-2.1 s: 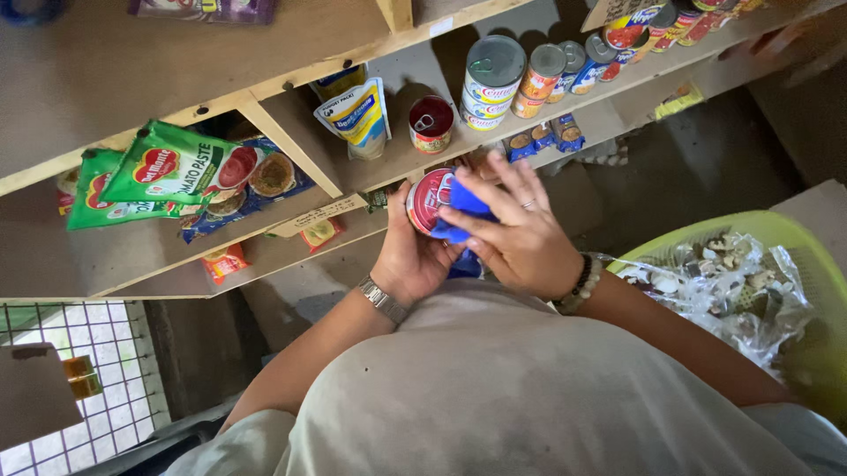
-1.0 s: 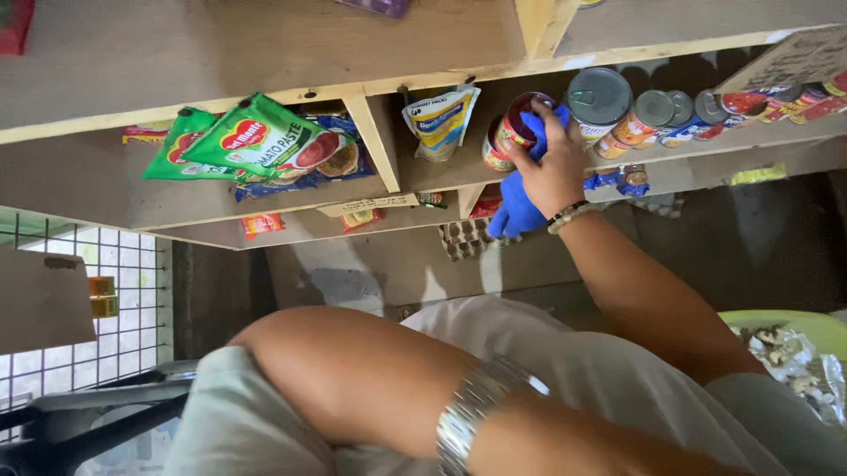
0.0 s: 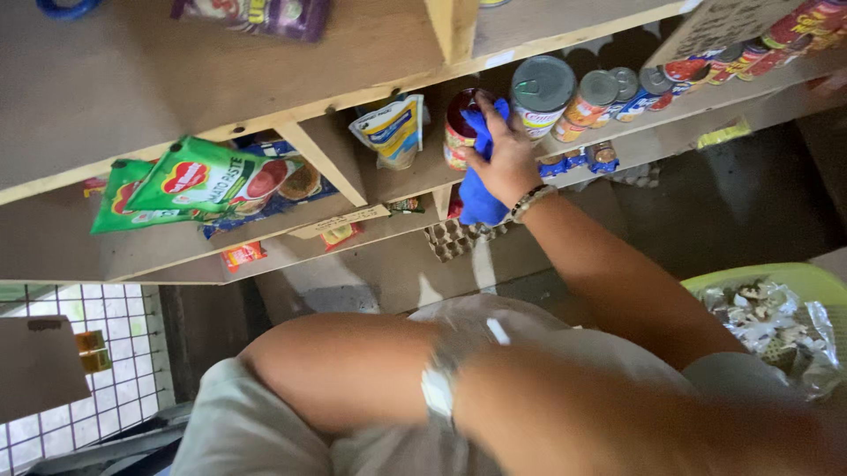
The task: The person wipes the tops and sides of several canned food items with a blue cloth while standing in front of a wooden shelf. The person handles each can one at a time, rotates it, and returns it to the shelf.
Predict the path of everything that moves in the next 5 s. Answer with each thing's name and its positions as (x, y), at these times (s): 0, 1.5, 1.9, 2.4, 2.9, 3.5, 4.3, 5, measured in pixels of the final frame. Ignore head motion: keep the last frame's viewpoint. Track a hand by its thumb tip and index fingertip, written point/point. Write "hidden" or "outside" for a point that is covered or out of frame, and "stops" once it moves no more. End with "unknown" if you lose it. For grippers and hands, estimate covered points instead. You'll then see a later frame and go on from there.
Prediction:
red pull-tab can: (464, 115) (438, 113) stops
blue cloth: (480, 185) (557, 192) (563, 205) (564, 217) (597, 264) (559, 321) (641, 238) (560, 309)
white tuna can with green pull tab: (543, 90) (543, 90) (542, 74) (555, 79) (532, 236) (544, 299) (586, 266) (563, 280)
left hand: outside (533, 168)/(506, 107) (564, 116)/(509, 33) (569, 122)/(531, 28) (541, 286)/(518, 167) (547, 340)/(539, 230) (599, 304)/(576, 205) (582, 320)/(541, 198)
right hand: (462, 150)/(479, 87) (578, 152)/(565, 154) (578, 196)/(570, 194) (602, 200)/(582, 197) (663, 258)/(614, 242) (576, 323)/(579, 285) (622, 260)/(611, 253) (586, 293)/(571, 273)

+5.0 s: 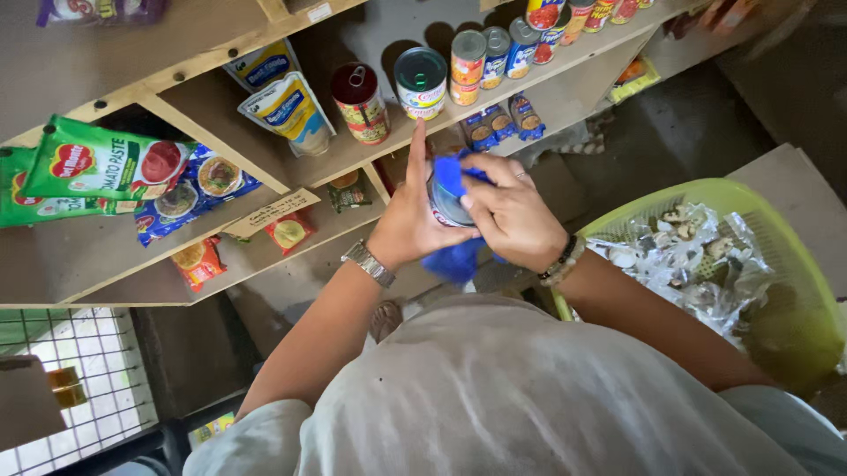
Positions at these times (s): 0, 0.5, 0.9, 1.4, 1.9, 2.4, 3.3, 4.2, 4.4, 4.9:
blue cloth: (453, 225) (478, 236) (491, 244) (505, 247) (469, 260) (457, 254) (467, 272) (449, 265) (435, 262) (442, 264)
white tuna can with green pull tab: (450, 197) (449, 207) (456, 198) (457, 201) (434, 197) (447, 233) (448, 249) (429, 245) (414, 219) (417, 221)
left hand: (477, 234)/(414, 124) (464, 253)/(422, 126) (474, 247)/(418, 121) (478, 244)/(414, 130) (459, 241)/(395, 121) (458, 275)/(426, 160) (458, 294)/(435, 164) (449, 286)/(410, 164) (440, 265)/(378, 140) (440, 258)/(383, 146)
right hand: (471, 204)/(457, 190) (482, 210)/(441, 195) (511, 203)/(470, 175) (514, 220)/(478, 181) (497, 263)/(448, 231) (462, 274)/(429, 241) (478, 275)/(446, 236) (469, 244)/(425, 217) (452, 276)/(411, 248) (451, 275)/(409, 256)

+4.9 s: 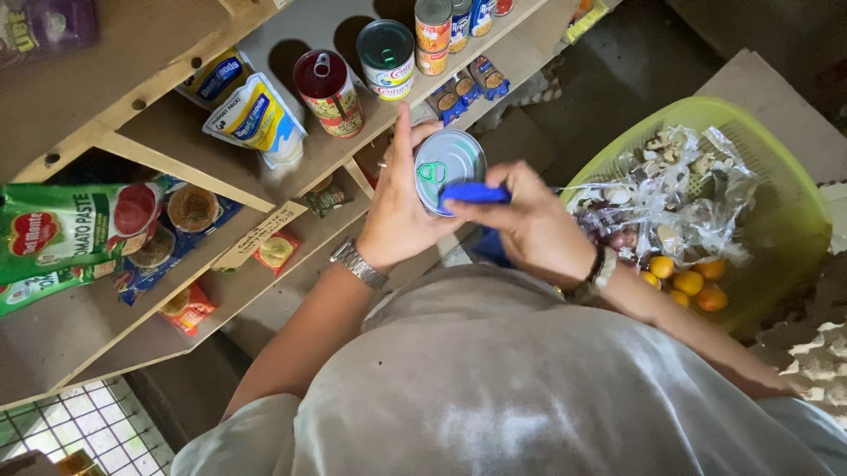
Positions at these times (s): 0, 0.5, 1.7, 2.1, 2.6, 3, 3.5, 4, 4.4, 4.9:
blue cloth: (482, 212) (481, 220) (501, 199) (477, 151) (495, 198) (480, 202) (468, 150) (489, 200) (514, 217) (525, 129)
white tuna can with green pull tab: (450, 172) (452, 168) (446, 168) (458, 194) (445, 178) (447, 172) (450, 180) (445, 166) (467, 179) (456, 176)
left hand: (473, 210)/(397, 102) (468, 209)/(400, 100) (466, 211)/(403, 98) (473, 242)/(419, 103) (466, 225)/(392, 94) (472, 215)/(394, 92) (473, 226)/(403, 94) (476, 210)/(387, 81) (494, 225)/(418, 103) (486, 219)/(408, 103)
right hand: (491, 221)/(449, 211) (494, 213)/(453, 206) (524, 183)/(477, 162) (494, 175)/(448, 163) (521, 183)/(472, 154) (503, 225)/(449, 216) (486, 182)/(434, 158) (521, 224)/(457, 201) (515, 172)/(487, 143) (590, 127)/(576, 59)

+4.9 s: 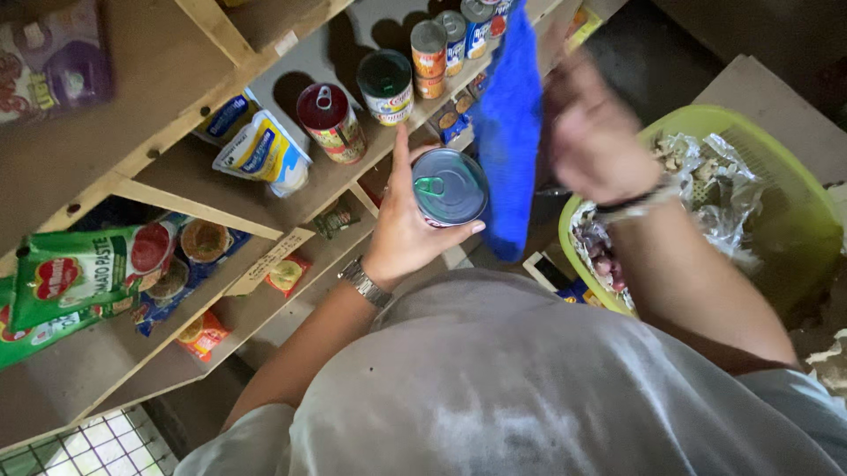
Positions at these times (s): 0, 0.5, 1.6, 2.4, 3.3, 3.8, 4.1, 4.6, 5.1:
blue cloth: (510, 139) (477, 168) (430, 160) (453, 149) (444, 155) (438, 169) (466, 180) (472, 169) (442, 182)
white tuna can with green pull tab: (447, 188) (438, 185) (433, 199) (422, 186) (431, 204) (435, 213) (437, 196) (440, 200) (447, 229)
left hand: (479, 228)/(396, 121) (466, 223)/(387, 121) (461, 220)/(372, 111) (454, 231)/(363, 108) (463, 241)/(371, 134) (466, 235)/(386, 129) (469, 235)/(382, 131) (469, 240)/(393, 132) (474, 251)/(402, 140)
right hand: (572, 134)/(554, 69) (464, 169)/(470, 143) (460, 208)/(426, 198) (490, 184)/(447, 168) (471, 200)/(435, 175) (462, 212)/(427, 191) (493, 230)/(457, 203) (503, 219)/(470, 205) (472, 232)/(429, 221)

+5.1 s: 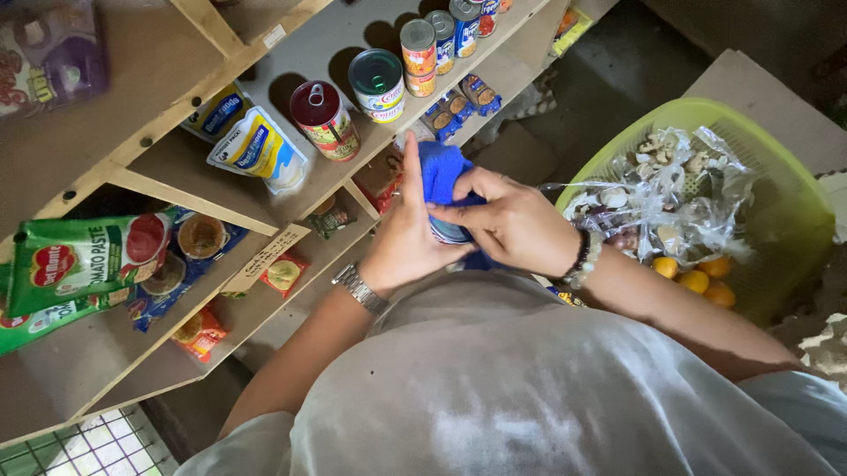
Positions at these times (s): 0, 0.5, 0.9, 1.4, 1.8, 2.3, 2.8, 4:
blue cloth: (443, 175) (460, 174) (455, 152) (446, 174) (482, 218) (453, 185) (461, 208) (417, 134)
white tuna can with green pull tab: (449, 222) (427, 183) (445, 194) (423, 196) (448, 194) (427, 167) (431, 182) (400, 182)
left hand: (475, 244)/(404, 133) (465, 220)/(371, 115) (473, 228)/(396, 119) (455, 204)/(402, 148) (469, 230)/(408, 130) (428, 183)/(390, 137) (445, 203)/(381, 129) (413, 178)/(364, 137)
right hand: (473, 224)/(431, 212) (492, 219)/(454, 200) (491, 198)/(451, 179) (465, 204)/(448, 173) (473, 145)/(445, 138) (463, 141)/(454, 111) (457, 123)/(432, 112) (435, 165)/(424, 131)

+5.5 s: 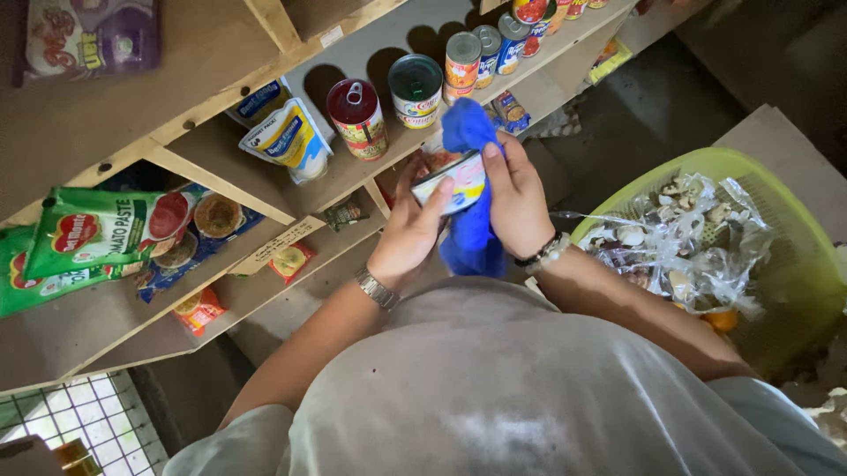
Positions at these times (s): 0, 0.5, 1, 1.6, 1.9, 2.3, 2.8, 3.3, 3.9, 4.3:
blue cloth: (472, 198) (461, 200) (443, 190) (464, 209) (472, 193) (399, 195) (392, 198) (398, 213) (434, 198) (419, 188)
white tuna can with green pull tab: (450, 184) (439, 201) (419, 189) (432, 176) (426, 198) (371, 193) (381, 212) (406, 184) (420, 198) (417, 201)
left hand: (444, 183)/(426, 154) (457, 221)/(434, 174) (452, 217)/(407, 158) (430, 218)/(399, 160) (459, 244)/(406, 159) (420, 211)/(355, 159) (429, 228)/(360, 168) (451, 240)/(403, 163) (454, 242)/(407, 159) (452, 236)/(411, 151)
right hand: (486, 148)/(471, 134) (474, 153)/(452, 146) (465, 148)/(438, 142) (477, 119)/(443, 133) (446, 130)/(424, 140) (414, 202)/(395, 177) (425, 220)/(406, 209) (447, 230)/(433, 227) (464, 219)/(448, 208) (458, 235)/(438, 220)

